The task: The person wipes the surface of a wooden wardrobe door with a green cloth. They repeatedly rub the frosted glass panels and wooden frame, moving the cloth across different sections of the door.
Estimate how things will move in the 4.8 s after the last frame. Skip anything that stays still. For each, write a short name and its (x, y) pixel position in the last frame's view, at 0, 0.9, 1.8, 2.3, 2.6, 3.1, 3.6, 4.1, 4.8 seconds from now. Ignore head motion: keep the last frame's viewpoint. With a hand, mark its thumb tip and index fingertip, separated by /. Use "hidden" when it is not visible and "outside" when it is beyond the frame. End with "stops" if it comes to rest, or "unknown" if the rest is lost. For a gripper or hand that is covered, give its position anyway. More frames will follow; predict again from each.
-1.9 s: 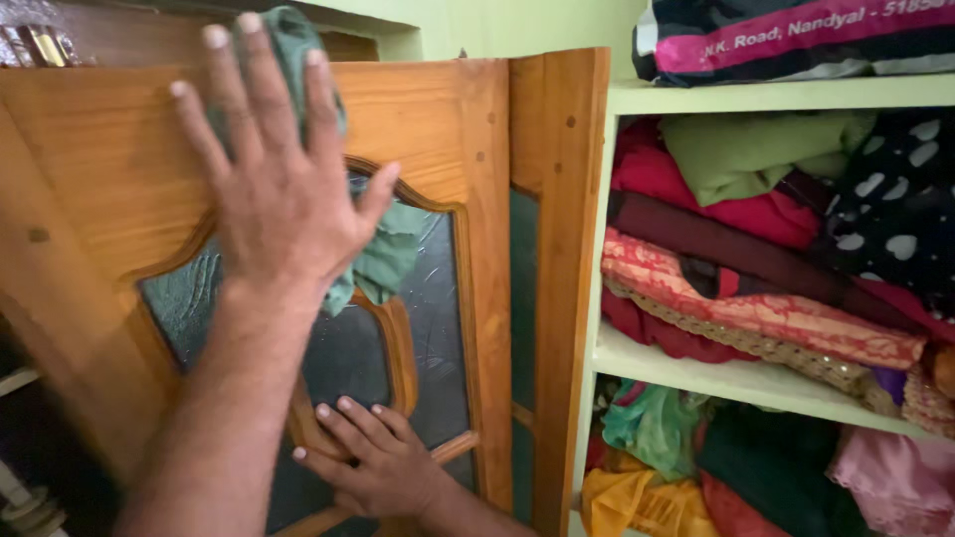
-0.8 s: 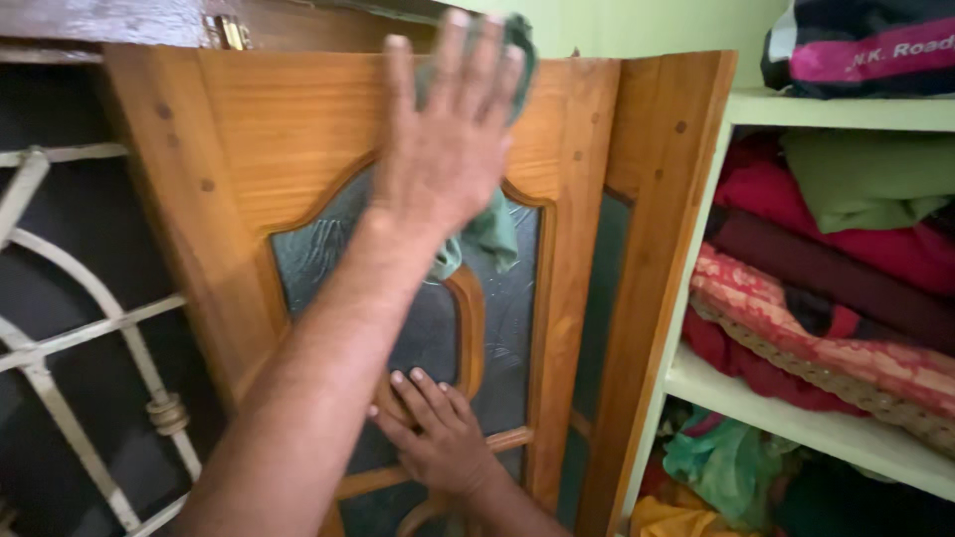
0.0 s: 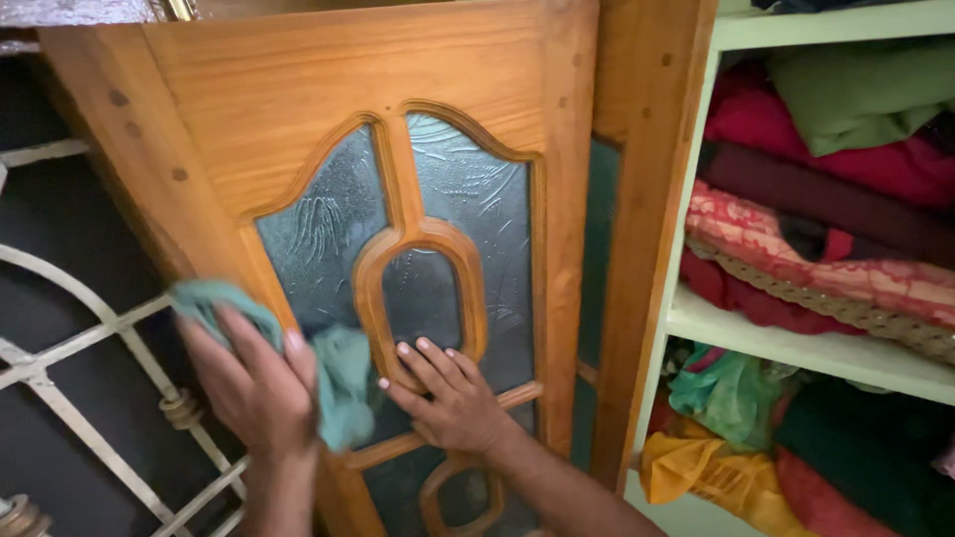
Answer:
green cloth: (291, 355) (323, 425) (240, 190) (298, 372) (357, 484) outside (294, 382) (244, 196) (347, 484)
left hand: (288, 332)/(217, 299) (323, 397)/(264, 374) (204, 88)/(125, 31) (311, 345)/(245, 320) (355, 469)/(314, 460) (376, 526)/(346, 518) (312, 346)/(251, 309) (209, 99)/(138, 42) (345, 473)/(315, 453)

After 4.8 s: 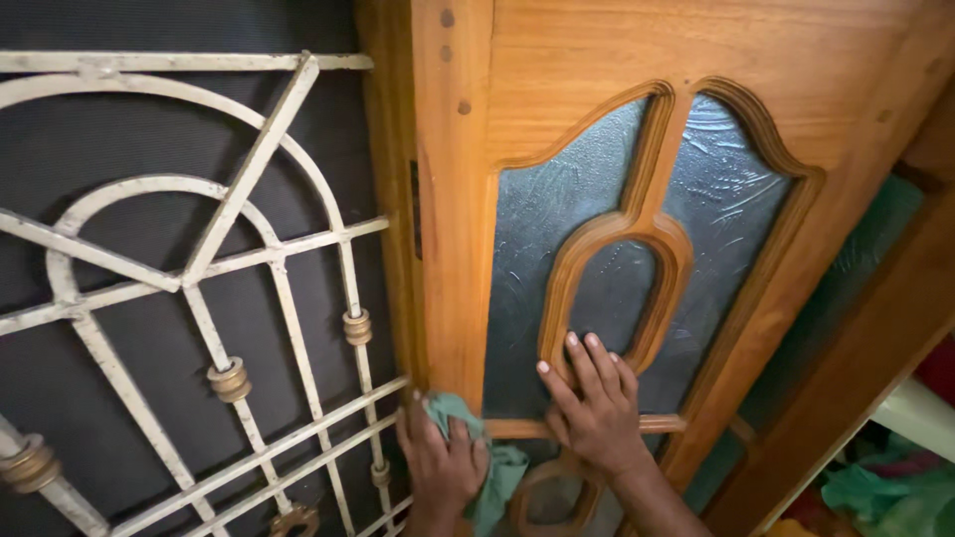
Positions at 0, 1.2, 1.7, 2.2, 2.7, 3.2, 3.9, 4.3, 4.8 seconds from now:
green cloth: (477, 447) (510, 137) (487, 366) (474, 487) (488, 300) (534, 163) (540, 372) (537, 444) (532, 449)
left hand: (478, 436)/(455, 406) (544, 38)/outside (494, 332)/(463, 287) (481, 474)/(461, 447) (521, 269)/(479, 202) (551, 64)/outside (574, 366)/(542, 297) (539, 445)/(535, 402) (530, 456)/(529, 405)
right hand: (555, 398)/(543, 362) (558, 400)/(545, 364) (554, 403)/(545, 365) (556, 397)/(545, 363) (557, 402)/(547, 365) (558, 399)/(547, 364) (557, 402)/(572, 370) (564, 396)/(567, 363) (539, 457)/(549, 427)

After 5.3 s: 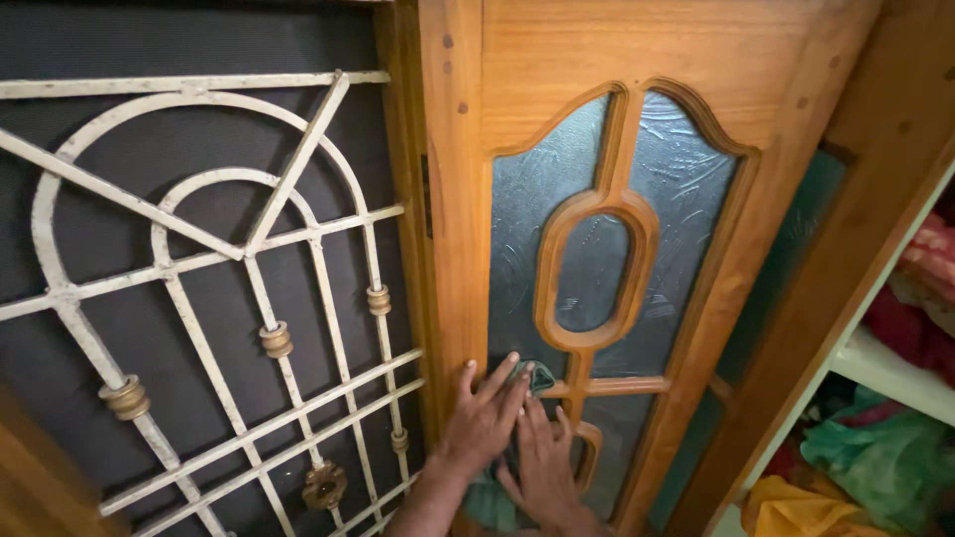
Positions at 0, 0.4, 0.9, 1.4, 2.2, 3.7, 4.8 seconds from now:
green cloth: (515, 433) (503, 453) (536, 424) (534, 390) (517, 281) (646, 150) (613, 383)
left hand: (517, 405)/(525, 376) (509, 396)/(522, 373) (483, 380)/(479, 350) (488, 389)/(475, 342) (486, 400)/(466, 348) (494, 385)/(481, 348) (495, 379)/(486, 347)
right hand: (500, 460)/(521, 409) (517, 425)/(519, 388) (567, 389)/(572, 372) (507, 427)/(517, 382) (502, 297)/(503, 249) (639, 185)/(649, 137) (597, 399)/(607, 373)

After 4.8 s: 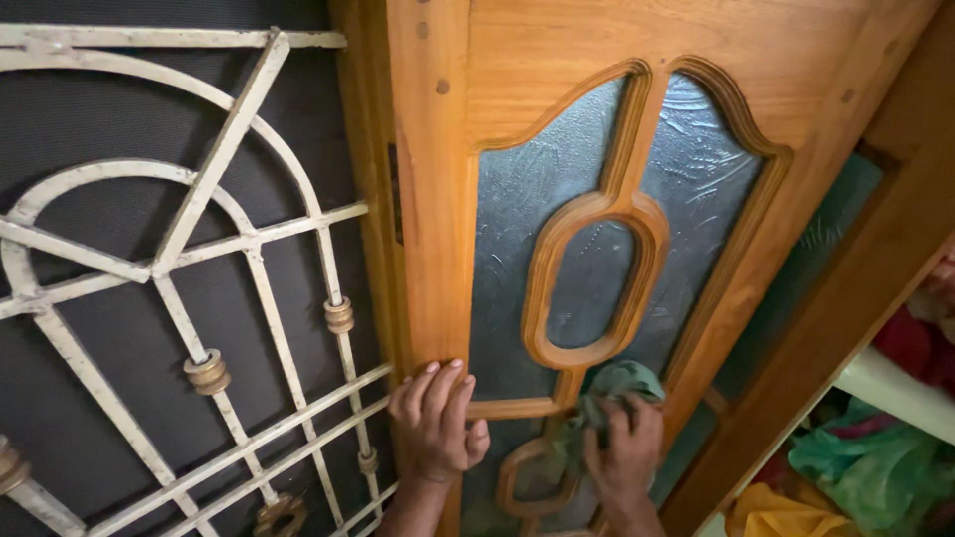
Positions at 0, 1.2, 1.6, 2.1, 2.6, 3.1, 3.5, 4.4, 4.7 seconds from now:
green cloth: (609, 410) (587, 369) (561, 470) (522, 493) (525, 523) (533, 508) (518, 465) (470, 481) (481, 471)
left hand: (479, 420)/(467, 378) (470, 419)/(465, 378) (469, 418)/(465, 378) (469, 416)/(466, 378) (473, 412)/(469, 376) (482, 466)/(473, 430) (525, 510)/(521, 481) (479, 516)/(476, 481) (503, 506)/(492, 469)
right hand: (591, 426)/(602, 400) (559, 382)/(558, 344) (548, 488)/(558, 461) (512, 501)/(534, 467) (514, 511)/(517, 476) (547, 505)/(558, 476) (539, 499)/(542, 463) (511, 487)/(484, 472) (527, 495)/(520, 464)

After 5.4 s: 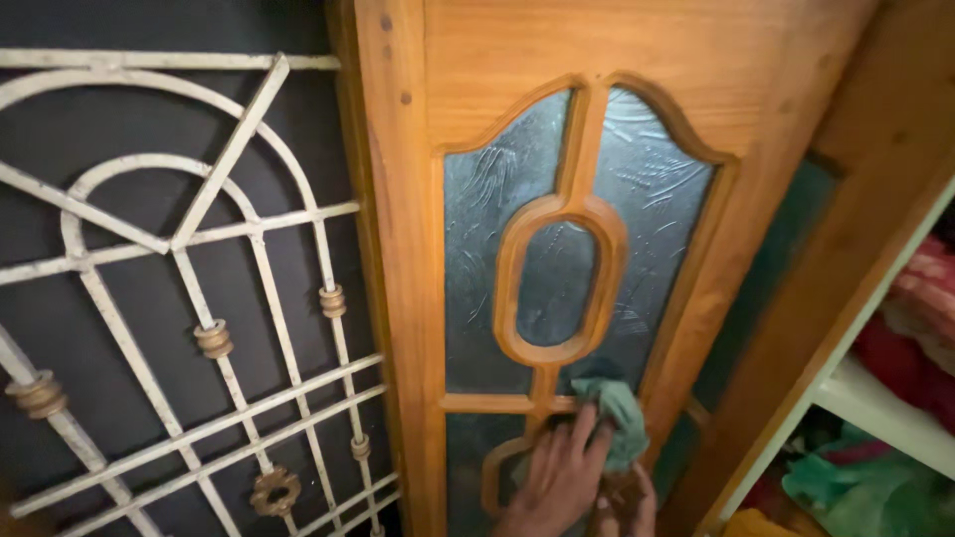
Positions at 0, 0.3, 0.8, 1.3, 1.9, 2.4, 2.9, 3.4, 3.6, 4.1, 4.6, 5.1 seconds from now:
green cloth: (612, 418) (597, 482) (415, 376) (416, 307) (401, 45) (560, 59) (693, 76) (762, 117) (753, 178) (673, 386) (662, 480) (616, 476)
left hand: (596, 460)/(605, 426) (587, 516)/(590, 479) (426, 396)/(411, 380) (452, 335)/(423, 297) (446, 81)/(389, 11) (660, 67)/outside (809, 84)/(809, 7) (804, 167)/(830, 94) (776, 243)/(785, 186) (684, 409)/(695, 386) (649, 510)/(655, 466) (599, 487)/(605, 451)
right hand: (606, 488)/(638, 460) (605, 494)/(625, 457) (516, 493)/(526, 450) (521, 365)/(538, 325) (515, 359)/(532, 320) (518, 358)/(536, 319) (522, 365)/(541, 328) (518, 378)/(548, 328) (527, 377)/(569, 326) (657, 480)/(666, 461) (666, 517)/(707, 494) (587, 501)/(633, 467)

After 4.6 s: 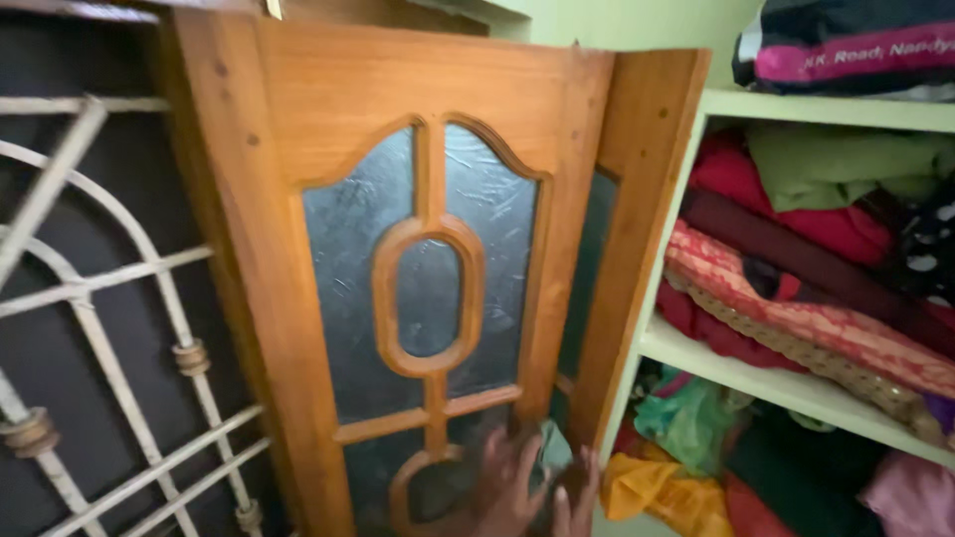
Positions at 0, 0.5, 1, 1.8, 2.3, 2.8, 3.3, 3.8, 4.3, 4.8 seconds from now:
green cloth: (549, 450) (511, 459) (498, 362) (501, 234) (473, 185) (503, 214) (483, 375) (439, 424) (384, 425) (371, 443)
left hand: (544, 481)/(543, 441) (498, 473)/(498, 441) (343, 377)/(315, 337) (341, 376)/(328, 342) (338, 373)/(330, 345) (337, 372)/(332, 345) (339, 369)/(332, 346) (336, 372)/(332, 348) (335, 380)/(333, 357) (393, 484)/(366, 445)
right hand: (561, 484)/(588, 453) (493, 491)/(523, 447) (461, 392)/(491, 348) (474, 253)/(481, 207) (448, 191)/(435, 146) (497, 225)/(485, 193) (472, 395)/(467, 359) (437, 439)/(432, 409) (377, 457)/(378, 414) (394, 458)/(394, 445)

